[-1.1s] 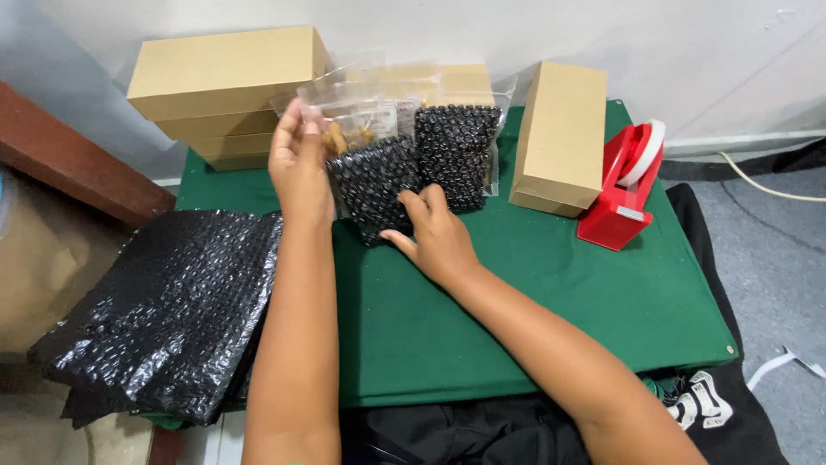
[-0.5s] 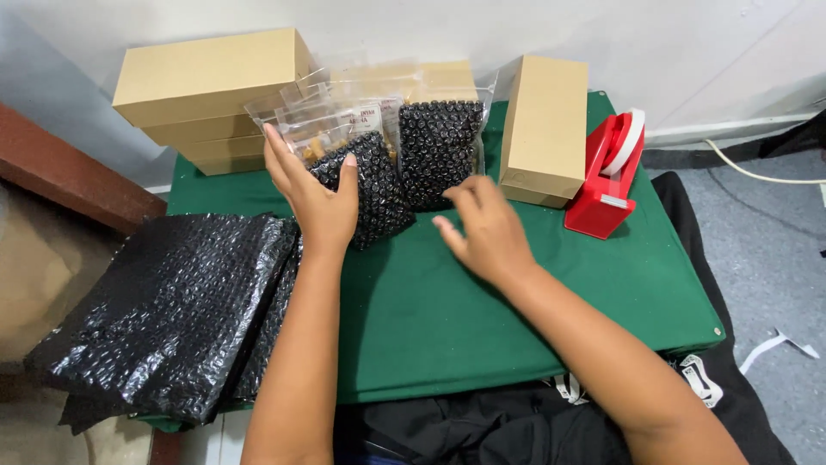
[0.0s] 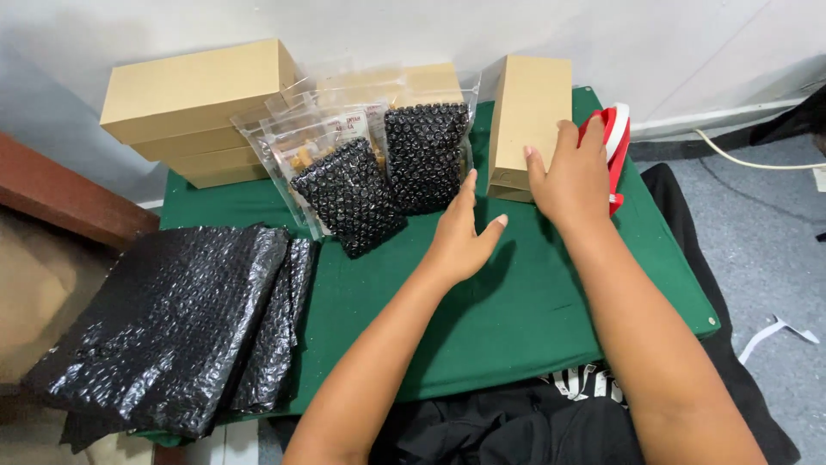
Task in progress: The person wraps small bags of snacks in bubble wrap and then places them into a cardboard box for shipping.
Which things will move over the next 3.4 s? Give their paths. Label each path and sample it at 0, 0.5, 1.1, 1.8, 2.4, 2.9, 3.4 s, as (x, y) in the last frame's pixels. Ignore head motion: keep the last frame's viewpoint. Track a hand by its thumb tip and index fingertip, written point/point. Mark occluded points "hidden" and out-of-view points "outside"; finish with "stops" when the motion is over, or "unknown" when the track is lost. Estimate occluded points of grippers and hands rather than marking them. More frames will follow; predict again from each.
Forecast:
brown cardboard box with lid: (533, 121) (535, 109) (484, 150) (467, 211) (476, 226) (483, 229) (484, 232)
left hand: (505, 224)/(473, 170) (501, 226)/(480, 165) (384, 184)/(344, 135) (409, 252)/(375, 183) (427, 271)/(389, 182) (426, 288)/(369, 175) (395, 248)/(388, 199)
right hand: (532, 150)/(565, 126) (510, 162)/(553, 121) (564, 234)/(556, 154) (553, 241)/(544, 156) (558, 240)/(543, 186) (574, 217)/(562, 161) (606, 193)/(555, 167)

